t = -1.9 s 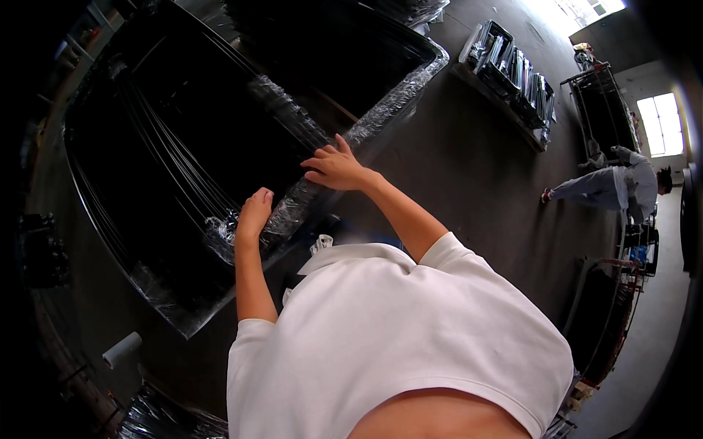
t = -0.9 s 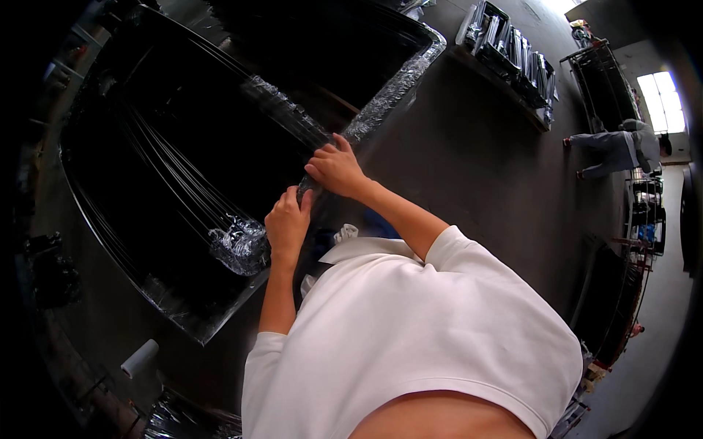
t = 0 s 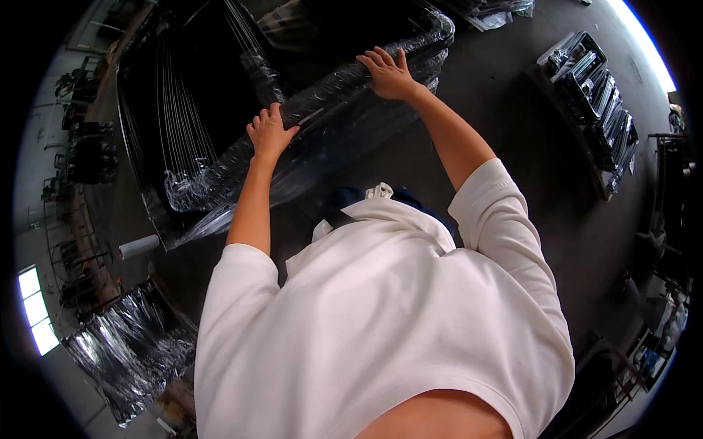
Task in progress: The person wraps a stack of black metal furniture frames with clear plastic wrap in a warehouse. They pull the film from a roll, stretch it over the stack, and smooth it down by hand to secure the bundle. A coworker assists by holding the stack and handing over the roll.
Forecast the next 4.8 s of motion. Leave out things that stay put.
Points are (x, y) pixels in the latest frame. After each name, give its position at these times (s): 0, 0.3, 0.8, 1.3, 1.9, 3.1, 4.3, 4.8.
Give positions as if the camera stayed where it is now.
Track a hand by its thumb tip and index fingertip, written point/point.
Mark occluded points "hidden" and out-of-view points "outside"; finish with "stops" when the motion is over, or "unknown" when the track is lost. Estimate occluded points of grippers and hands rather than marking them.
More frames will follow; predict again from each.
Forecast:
left hand: (297, 126)/(277, 105) (299, 122)/(270, 106) (289, 120)/(262, 111) (291, 117)/(262, 108) (293, 118)/(263, 108) (273, 220)/(275, 225) (283, 256)/(284, 251) (176, 184)/(181, 178)
right hand: (380, 78)/(359, 56) (373, 79)/(354, 55) (359, 76)/(342, 55) (360, 75)/(344, 54) (360, 75)/(345, 53) (380, 84)/(369, 59) (273, 127)/(272, 116) (225, 113)/(221, 127)

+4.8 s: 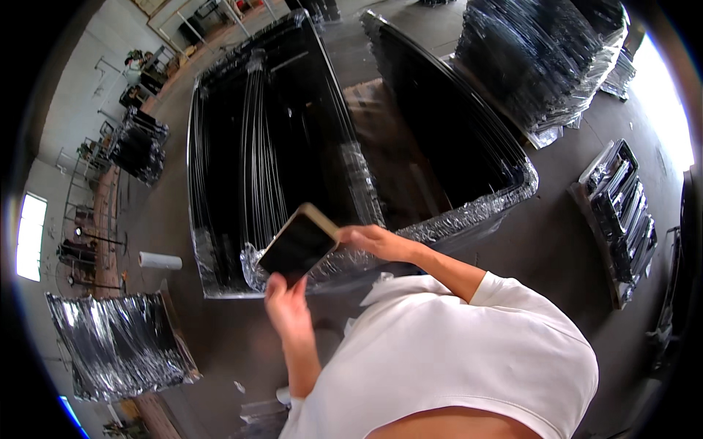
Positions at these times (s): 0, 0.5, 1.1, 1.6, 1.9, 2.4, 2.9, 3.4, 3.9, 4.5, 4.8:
smartphone: (299, 245) (405, 205) (393, 202) (395, 204) (394, 207) (395, 207) (396, 211) (399, 215) (362, 241) hidden hidden
left hand: (274, 274)/(278, 268) (404, 248)/(405, 221) (376, 221)/(391, 211) (378, 223)/(393, 213) (388, 233)/(395, 216) (392, 250)/(395, 220) (400, 253)/(399, 222) (398, 251)/(399, 225) (345, 234)/(379, 234) (342, 285)/(340, 260) (322, 332)/(330, 313)
right hand: (352, 233)/(335, 236) (439, 182)/(390, 185) (424, 181)/(379, 188) (426, 182)/(382, 187) (425, 186)/(382, 191) (426, 184)/(382, 192) (421, 189)/(383, 193) (421, 197)/(384, 198) (398, 211)/(380, 202) (404, 238)/(404, 230) (416, 242)/(415, 234)

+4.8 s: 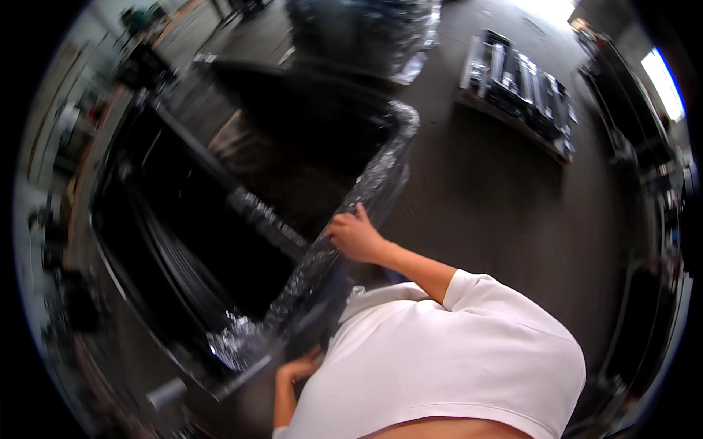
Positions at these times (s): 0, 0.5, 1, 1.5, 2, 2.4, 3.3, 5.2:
left hand: (326, 364)/(320, 344) (340, 357)/(333, 343) (311, 334)/(313, 333) (300, 264)/(298, 262) (297, 264)/(298, 263) (297, 266)/(297, 264) (377, 189)/(357, 178) (375, 189)/(364, 168)
right hand: (336, 241)/(331, 235) (333, 222)/(331, 225) (318, 226)/(312, 226) (306, 263)/(308, 259) (305, 264)/(307, 262) (356, 170)/(366, 171) (364, 160)/(372, 162) (374, 150)/(383, 148)

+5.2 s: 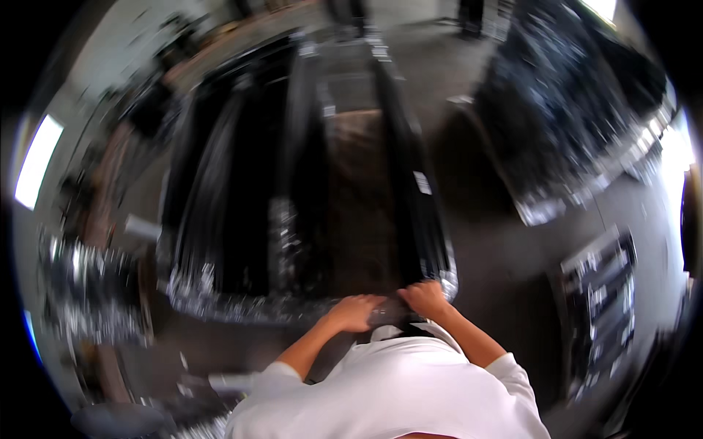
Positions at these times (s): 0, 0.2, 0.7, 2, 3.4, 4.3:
left hand: (367, 324)/(379, 299) (375, 324)/(383, 299) (371, 314)/(366, 295) (375, 309)/(366, 290) (371, 396)/(363, 389) unknown
right hand: (397, 297)/(408, 300) (402, 292)/(412, 293) (392, 293)/(401, 290) (396, 288)/(403, 284) (341, 407)/(323, 408) unknown

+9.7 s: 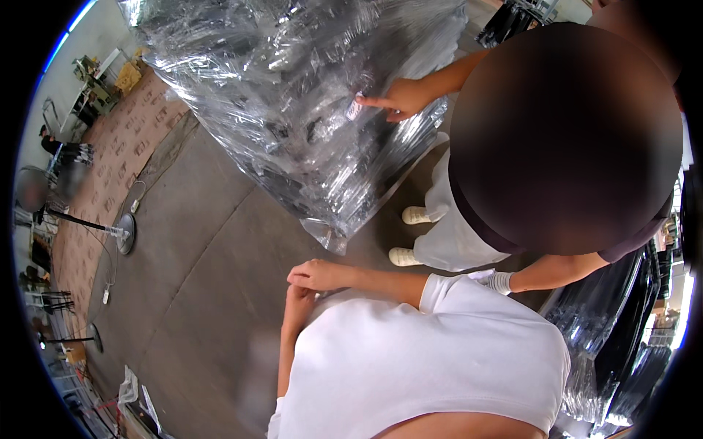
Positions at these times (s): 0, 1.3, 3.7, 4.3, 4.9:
left hand: (314, 285)/(317, 279) (194, 251)/(197, 239) unknown
right hand: (293, 281)/(291, 282) (201, 46)/(189, 10) unknown

